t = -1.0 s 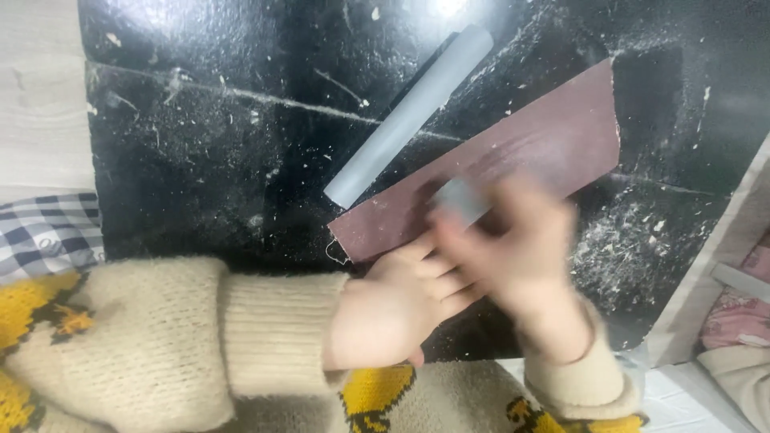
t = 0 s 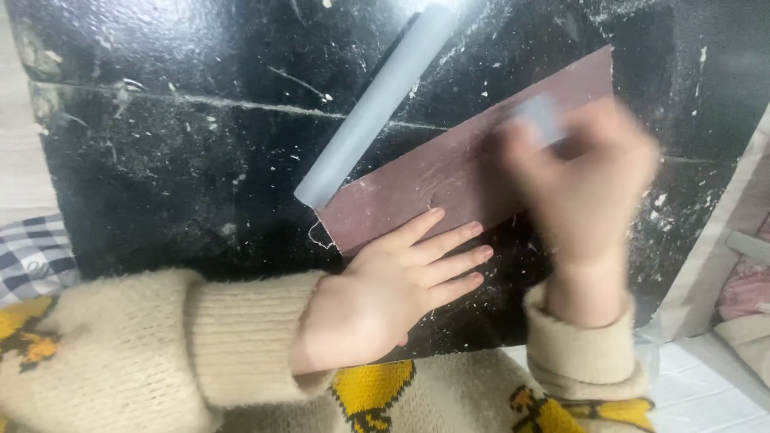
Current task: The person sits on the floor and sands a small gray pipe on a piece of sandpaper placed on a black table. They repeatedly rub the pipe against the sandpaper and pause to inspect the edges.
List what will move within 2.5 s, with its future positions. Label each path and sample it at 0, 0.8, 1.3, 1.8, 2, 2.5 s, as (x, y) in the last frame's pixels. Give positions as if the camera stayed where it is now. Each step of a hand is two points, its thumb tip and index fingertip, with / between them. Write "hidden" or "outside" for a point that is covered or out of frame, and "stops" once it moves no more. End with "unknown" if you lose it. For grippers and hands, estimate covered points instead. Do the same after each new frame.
short gray pipe piece: (537, 121) (459, 182) (561, 130) (518, 138) (429, 207) (550, 128)
left hand: (417, 342)/(478, 276) (406, 339)/(474, 274) (411, 343)/(479, 279) (382, 359)/(472, 277) (377, 356)/(458, 271) (382, 358)/(471, 273)
right hand: (498, 131)/(534, 163) (446, 187)/(471, 190) (549, 130)/(579, 153) (467, 171)/(504, 177) (414, 220)/(447, 218) (543, 123)/(549, 150)

